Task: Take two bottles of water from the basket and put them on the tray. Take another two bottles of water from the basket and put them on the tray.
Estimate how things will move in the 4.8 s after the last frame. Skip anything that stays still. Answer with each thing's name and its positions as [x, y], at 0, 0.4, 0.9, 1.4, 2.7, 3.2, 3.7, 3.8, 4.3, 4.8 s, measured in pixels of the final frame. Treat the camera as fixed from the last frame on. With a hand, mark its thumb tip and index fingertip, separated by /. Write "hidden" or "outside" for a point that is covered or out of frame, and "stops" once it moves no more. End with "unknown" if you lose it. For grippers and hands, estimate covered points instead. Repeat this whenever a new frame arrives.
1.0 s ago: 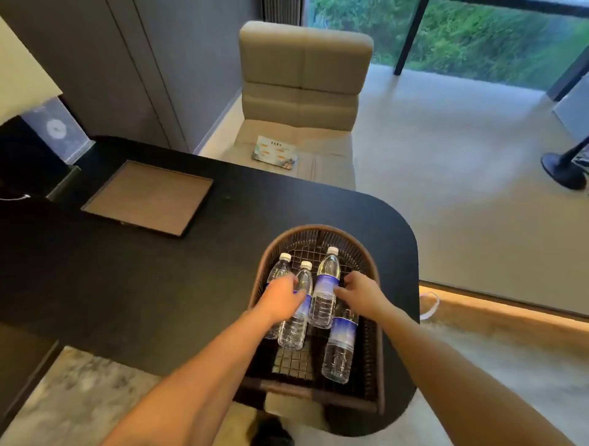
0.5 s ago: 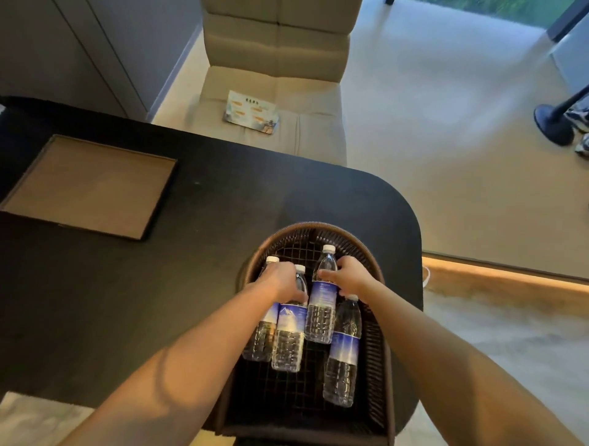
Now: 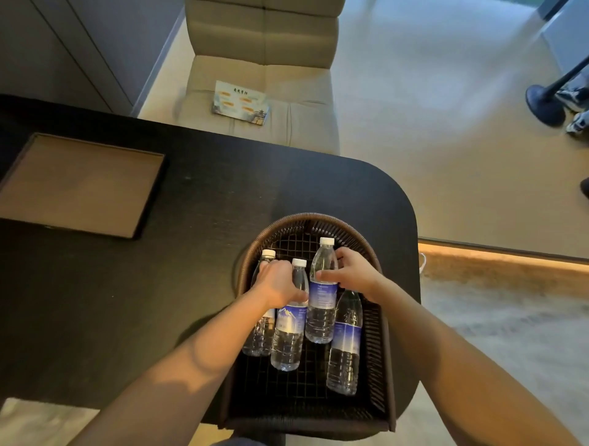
clear water bottle with blue label: [291, 317] [288, 337] [234, 380] [62, 373] outside [10, 120] [11, 118] [11, 119] [12, 126] [12, 126]
clear water bottle with blue label: [322, 292] [326, 320] [310, 369] [168, 350] [34, 146] [33, 123] [37, 122] [36, 122] [39, 126] [39, 126]
left hand: [307, 297]/[292, 284] [301, 327]/[293, 296] [251, 393]/[223, 346] [62, 387]/[18, 344] outside outside outside outside [15, 187]/[7, 169] [128, 295]/[127, 275]
right hand: [318, 278]/[327, 263] [323, 325]/[333, 293] [296, 388]/[321, 338] [134, 377]/[165, 317] [1, 146]/[25, 121] outside/[23, 99] [1, 127]/[30, 95] outside/[36, 97] [69, 189]/[95, 160] [182, 289]/[200, 262]

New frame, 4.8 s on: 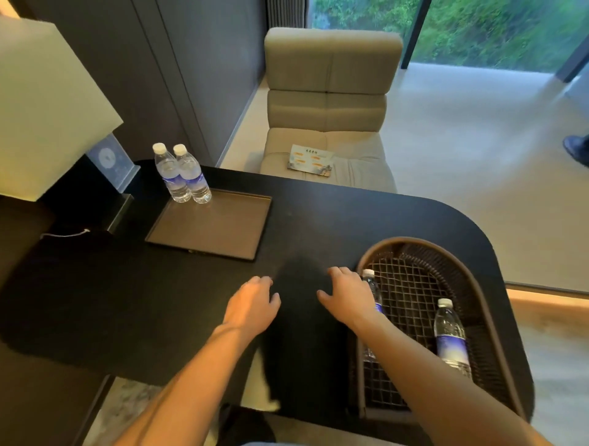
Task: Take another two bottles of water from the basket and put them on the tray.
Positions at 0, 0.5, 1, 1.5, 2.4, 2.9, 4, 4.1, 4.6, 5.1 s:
clear water bottle with blue label: [372, 311] [372, 311] [372, 311] [380, 321] [401, 359] [364, 323] [154, 204] [155, 201] [159, 188] [161, 187]
clear water bottle with blue label: [451, 343] [451, 343] [451, 343] [419, 344] [447, 368] [426, 328] [183, 205] [181, 201] [180, 190] [180, 188]
left hand: [279, 292]/[272, 278] [394, 321]/[389, 322] [397, 305]/[370, 282] [401, 299]/[388, 291] [425, 369]/[416, 337] [385, 337]/[379, 305] [156, 201]/[146, 182] [156, 198]/[146, 180] [160, 187]/[151, 167] [161, 186]/[152, 167]
right hand: [317, 290]/[326, 270] [424, 324]/[438, 316] [428, 326]/[446, 320] [412, 326]/[422, 321] [439, 374]/[452, 342] [418, 337]/[438, 303] [172, 209]/[187, 189] [170, 204]/[185, 185] [169, 192]/[186, 174] [168, 190]/[184, 174]

